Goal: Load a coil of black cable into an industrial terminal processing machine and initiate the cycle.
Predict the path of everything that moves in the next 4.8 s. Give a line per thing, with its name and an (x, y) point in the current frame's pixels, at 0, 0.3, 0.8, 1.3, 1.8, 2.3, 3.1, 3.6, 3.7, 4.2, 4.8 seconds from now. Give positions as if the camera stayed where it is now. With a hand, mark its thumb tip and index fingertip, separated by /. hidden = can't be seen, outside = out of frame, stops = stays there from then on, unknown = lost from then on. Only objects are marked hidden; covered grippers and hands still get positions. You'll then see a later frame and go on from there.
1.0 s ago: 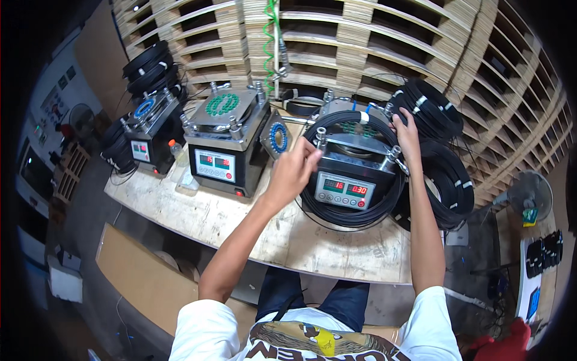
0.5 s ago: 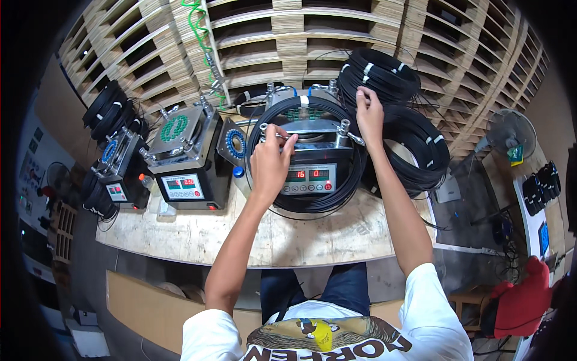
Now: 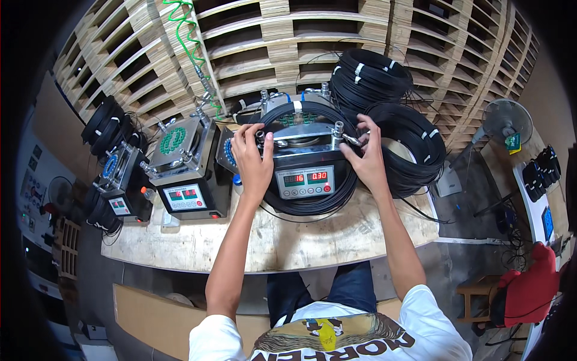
blue cable connector: (288, 98) (288, 98) (288, 98) (288, 98) (287, 98) (286, 98) (276, 101) (265, 74) (256, 67) (298, 92) hidden
blue cable connector: (303, 97) (303, 97) (303, 97) (307, 98) (310, 99) (309, 101) (324, 95) (325, 83) (324, 73) (302, 88) hidden
metal clamp lever: (352, 140) (348, 142) (336, 141) (325, 140) stops
left hand: (273, 135)/(264, 126) (276, 137)/(264, 126) (278, 141)/(264, 128) (278, 142)/(265, 129) (293, 102)/(290, 96) (282, 103)/(281, 98) (283, 102)/(278, 98) (264, 83)/(263, 78) (260, 73)/(259, 69) (300, 91)/(300, 90) (290, 102)/(298, 96)
right hand: (350, 139)/(359, 125) (347, 149)/(352, 143) (312, 117)/(311, 112) (312, 105)/(309, 99) (315, 103)/(318, 96) (310, 104)/(313, 97) (328, 99)/(325, 95) (335, 91)/(332, 83) (336, 81)/(333, 75) (306, 96)/(300, 80) (312, 97)/(312, 94)

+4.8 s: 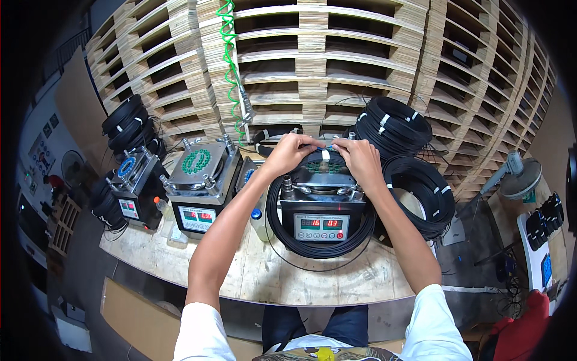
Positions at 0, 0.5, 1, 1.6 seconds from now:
black cable coil with white tape: (321, 204) (321, 206) (322, 204) (327, 185)
left hand: (318, 148)/(325, 143) (311, 149)/(322, 146) (311, 169)/(322, 146) (312, 138)/(323, 120)
right hand: (339, 147)/(339, 144) (345, 146)/(341, 142) (355, 166)/(344, 154) (355, 139)/(346, 120)

